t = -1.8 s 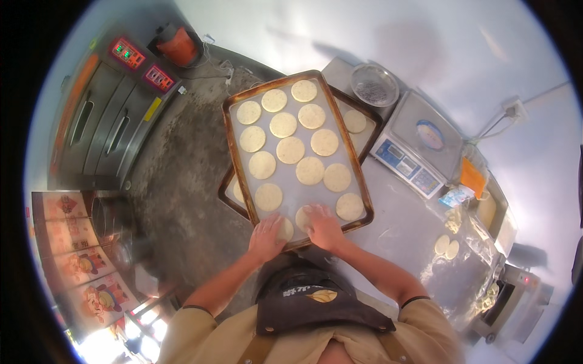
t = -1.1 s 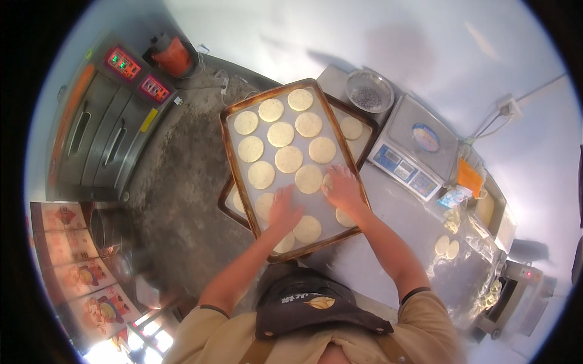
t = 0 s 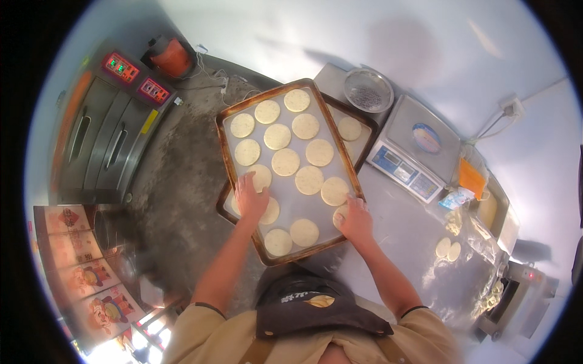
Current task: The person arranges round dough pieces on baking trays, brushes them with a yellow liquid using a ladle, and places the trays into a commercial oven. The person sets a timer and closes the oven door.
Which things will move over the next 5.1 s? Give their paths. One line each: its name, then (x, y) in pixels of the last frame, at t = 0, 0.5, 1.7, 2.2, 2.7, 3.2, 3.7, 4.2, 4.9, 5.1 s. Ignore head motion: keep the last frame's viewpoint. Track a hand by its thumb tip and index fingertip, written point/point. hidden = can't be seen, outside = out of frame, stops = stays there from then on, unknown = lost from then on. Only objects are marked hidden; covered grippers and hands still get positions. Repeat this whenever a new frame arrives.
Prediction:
round dough piece: (309, 180) (308, 180) (308, 176) (308, 176) (308, 176) (308, 176) (308, 176) (308, 179) (304, 170) (304, 169)
left hand: (265, 189)/(254, 173) (269, 185)/(253, 167) (266, 163)/(274, 140) (277, 187)/(277, 161) (282, 191)/(279, 164) (313, 157)/(311, 130) (310, 158)/(308, 128) (309, 220)/(310, 188) (302, 203)/(302, 173) (303, 210)/(302, 179)
right hand: (339, 216)/(348, 196) (296, 191)/(299, 171) (281, 186)/(277, 162) (284, 181)/(283, 158) (309, 174)/(315, 149) (307, 175)/(315, 151) (306, 174)/(314, 149) (316, 180)/(321, 157) (321, 209)/(328, 184) (321, 204)/(327, 178)

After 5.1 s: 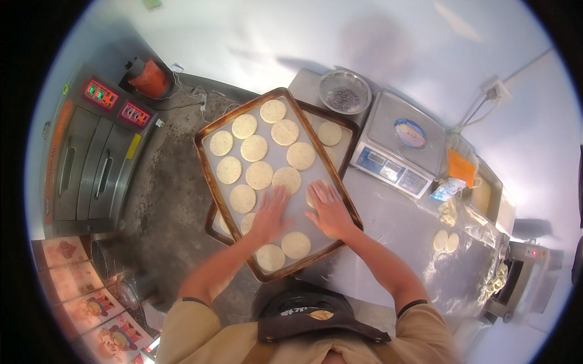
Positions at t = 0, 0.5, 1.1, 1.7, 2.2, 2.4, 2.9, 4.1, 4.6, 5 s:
round dough piece: (440, 240) (440, 240) (440, 240) (438, 236) (436, 248) (432, 248) (318, 233) (400, 258) (307, 223) (280, 222)
left hand: (292, 221)/(287, 191) (305, 258)/(302, 229) (307, 206)/(291, 179) (300, 213)/(282, 192) (345, 266)/(337, 245) (353, 270)/(347, 247) (295, 236)/(302, 222) (386, 237)/(386, 233) (291, 239)/(282, 229) (294, 246)/(281, 230)
right hand: (309, 213)/(312, 187) (318, 228)/(322, 205) (380, 280)/(388, 263) (431, 239)/(440, 226) (432, 243)/(439, 231) (430, 241)/(433, 236) (328, 218)/(327, 213) (399, 253)/(397, 241) (302, 212)/(303, 204) (294, 208)/(296, 197)

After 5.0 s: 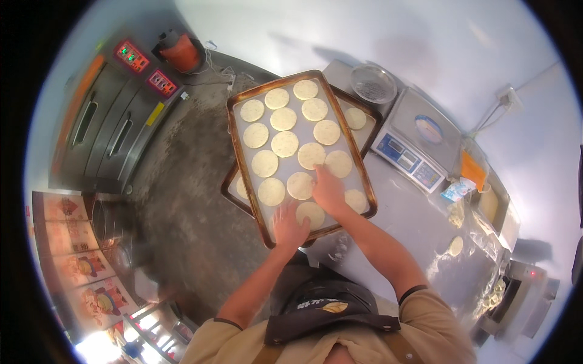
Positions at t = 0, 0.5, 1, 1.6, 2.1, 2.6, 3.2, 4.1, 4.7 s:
baking tray of dough rounds: (301, 157) (301, 157) (301, 157) (301, 157) (297, 159) (308, 165) (311, 165) (253, 360) outside
round dough piece: (301, 186) (306, 185) (310, 189) (316, 194) stops
round dough piece: (338, 164) (338, 164) (340, 164) (351, 170) stops
left hand: (307, 219)/(297, 200) (314, 214)/(303, 188) (315, 183)/(309, 158) (281, 194)/(267, 170) (252, 204)/(245, 203) (268, 219)/(265, 222) (246, 109)/(243, 107) (298, 344)/(300, 335) outside
right hand: (313, 181)/(316, 171) (338, 222)/(345, 201) (325, 189)/(333, 165) (365, 212)/(376, 195) (345, 227)/(351, 224) (365, 221)/(364, 223) (346, 229)/(345, 230) outside (169, 358)/(169, 355)

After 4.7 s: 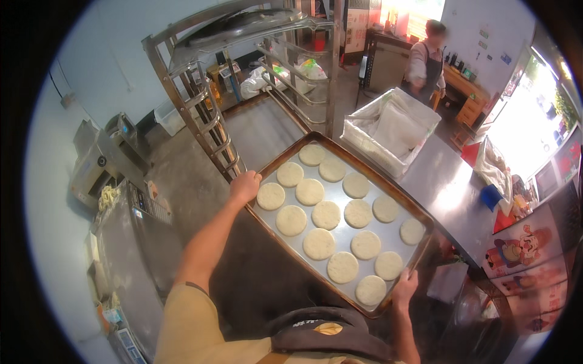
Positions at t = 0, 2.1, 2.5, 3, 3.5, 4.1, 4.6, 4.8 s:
baking tray of dough rounds: (339, 221) (263, 122) hidden hidden hidden hidden hidden hidden
left hand: (259, 176)/(255, 180) (228, 338)/(230, 336) outside outside outside outside outside outside
right hand: (407, 268)/(403, 273) (306, 256)/(304, 251) (178, 297)/(179, 296) outside outside outside outside outside

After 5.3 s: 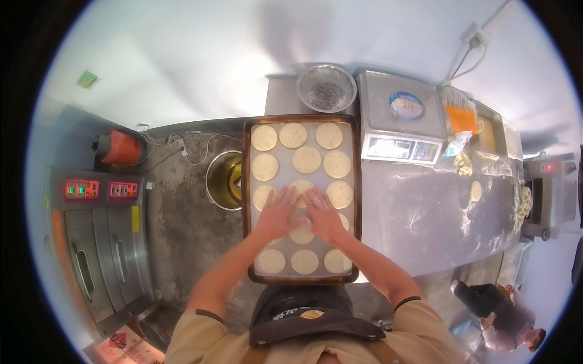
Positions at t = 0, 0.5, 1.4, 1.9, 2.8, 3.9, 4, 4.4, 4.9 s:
round dough piece: (475, 191) (475, 191) (475, 191) (475, 191) (475, 191) (475, 191) (475, 191) (475, 191) (461, 185)
round dough piece: (301, 193) (289, 184) stops
left hand: (299, 223)/(299, 193) (280, 218)/(275, 189) (296, 218)/(287, 189) (295, 219)/(289, 189) (313, 256)/(306, 229) (299, 249)/(275, 227) (298, 250)/(274, 229) (292, 253)/(270, 233) (330, 251)/(312, 236)
right hand: (304, 217)/(307, 194) (287, 210)/(287, 185) (300, 213)/(302, 188) (323, 215)/(330, 193) (322, 246)/(329, 224) (309, 254)/(311, 231) (307, 255)/(310, 231) (408, 210)/(419, 200) (459, 185)/(467, 187)

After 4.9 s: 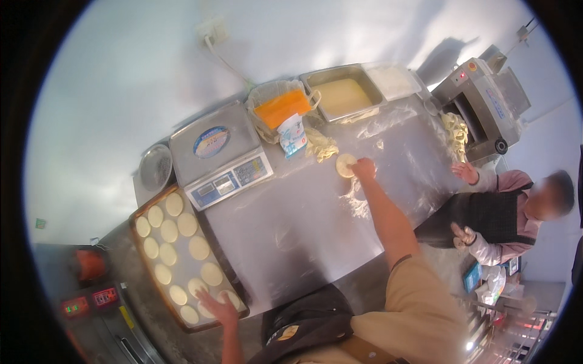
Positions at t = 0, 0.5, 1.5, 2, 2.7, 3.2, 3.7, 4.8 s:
round dough piece: (346, 165) (338, 174) (299, 229) (262, 253) (183, 269) (170, 284) hidden hidden
left hand: (224, 294)/(201, 287) (293, 238)/(275, 225) (272, 218)/(300, 207) (251, 245)/(262, 236) (196, 282)/(195, 277) (225, 307)/(254, 301) (379, 361)/(386, 361) outside
right hand: (344, 167)/(361, 161) (333, 174)/(346, 165) (311, 235)/(308, 210) (269, 251)/(267, 234) (194, 258)/(192, 248) (268, 306)/(274, 292) (384, 356)/(380, 356) outside

